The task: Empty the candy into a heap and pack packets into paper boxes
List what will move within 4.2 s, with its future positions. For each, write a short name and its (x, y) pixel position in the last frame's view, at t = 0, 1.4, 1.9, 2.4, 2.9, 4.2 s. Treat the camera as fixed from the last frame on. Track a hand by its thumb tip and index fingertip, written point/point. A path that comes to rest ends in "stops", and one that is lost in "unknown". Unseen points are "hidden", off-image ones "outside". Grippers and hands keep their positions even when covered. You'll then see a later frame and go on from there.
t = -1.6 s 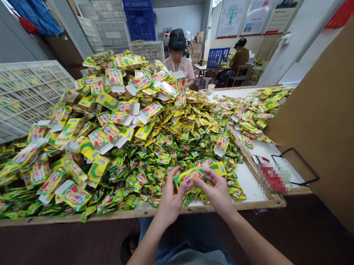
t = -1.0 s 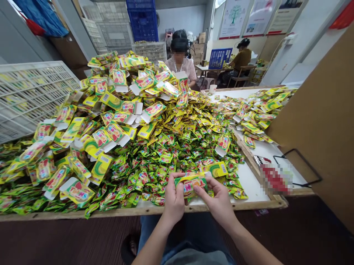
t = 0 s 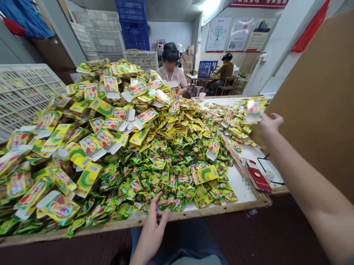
yellow paper candy box: (105, 138) (105, 138) (105, 138) (94, 128) (170, 183) (175, 187)
bunch of green candy packets: hidden (172, 174) (188, 182) (192, 185) (189, 172) hidden
left hand: (168, 209)/(161, 195) (167, 173)/(164, 180) (120, 152)/(125, 144) (99, 132)/(104, 131) (176, 189)/(166, 175) (177, 194)/(172, 178)

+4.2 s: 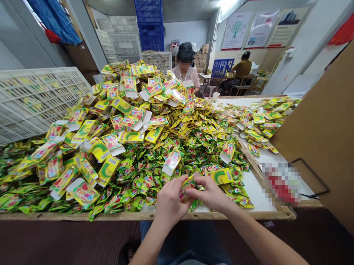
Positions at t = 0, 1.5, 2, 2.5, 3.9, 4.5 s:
yellow paper candy box: (172, 161) (172, 161) (172, 161) (172, 161) (174, 163) (181, 168)
bunch of green and yellow candy packets: hidden hidden (214, 147) (226, 157) (217, 192) (222, 192)
left hand: (190, 193)/(185, 177) (179, 210)/(179, 201) unknown
right hand: (184, 190)/(189, 194) (202, 149)/(201, 145) (214, 150)/(209, 147) (221, 159)/(216, 153) (217, 189)/(213, 187) (223, 190)/(220, 188)

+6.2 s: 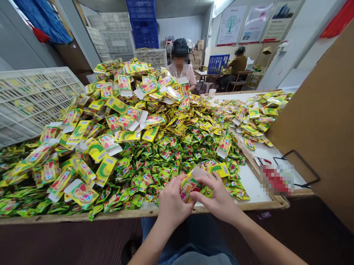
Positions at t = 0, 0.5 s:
left hand: (192, 193)/(186, 177) (183, 186)/(181, 178)
right hand: (189, 191)/(188, 189) (194, 182)/(196, 187)

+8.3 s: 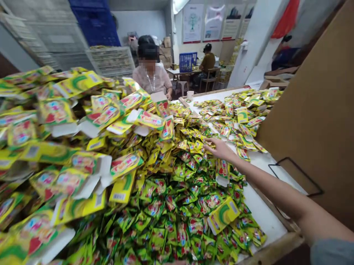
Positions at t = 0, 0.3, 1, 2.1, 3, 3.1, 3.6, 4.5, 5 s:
yellow paper candy box: (223, 215) (223, 215) (223, 215) (239, 223) (207, 262) outside outside outside (243, 204)
bunch of green and yellow candy packets: (208, 143) (197, 151) outside outside outside outside outside hidden hidden
right hand: (205, 147)/(205, 142) (198, 155)/(201, 156) outside outside/(274, 252) outside outside outside outside (259, 212)/(249, 197)

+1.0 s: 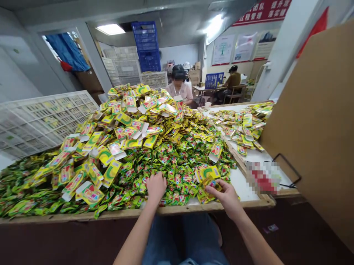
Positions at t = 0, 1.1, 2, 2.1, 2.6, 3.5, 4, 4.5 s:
yellow paper candy box: (207, 174) (214, 174) (187, 182) (195, 190) (193, 187) (184, 182) (216, 158) hidden
bunch of green and yellow candy packets: (212, 184) (237, 190) (215, 181) (211, 172) (201, 175) hidden hidden hidden
left hand: (164, 177)/(163, 177) (206, 176)/(209, 167) (191, 187)/(183, 176) (199, 195)/(188, 179) (194, 193)/(190, 180) (179, 182)/(178, 178) (176, 195)/(172, 186) (176, 203)/(178, 196)
right hand: (205, 186)/(209, 186) (233, 189)/(228, 182) (209, 185)/(207, 178) (210, 176)/(210, 170) (196, 180)/(192, 177) (184, 179)/(183, 183) (220, 155)/(222, 156) (191, 157)/(194, 155)

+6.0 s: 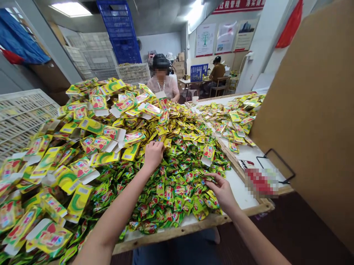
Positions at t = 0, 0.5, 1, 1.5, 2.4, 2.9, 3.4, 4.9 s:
yellow paper candy box: (133, 138) (133, 138) (133, 138) (139, 134) (159, 193) (159, 205) (158, 209) (212, 137)
bunch of green and yellow candy packets: (208, 179) (179, 177) (198, 181) (196, 184) (172, 210) (168, 197) (160, 195) hidden
left hand: (165, 148)/(165, 150) (177, 177)/(171, 183) (147, 144)/(138, 141) (133, 137)/(128, 135) (166, 199)/(158, 193) (163, 208)/(153, 199) (165, 211)/(154, 200) (151, 226)/(145, 207)
right hand: (203, 181)/(204, 177) (181, 177)/(182, 174) (199, 183)/(200, 180) (196, 186)/(195, 182) (170, 216)/(165, 212) (165, 202)/(164, 199) (157, 207)/(162, 191) (211, 144)/(215, 142)

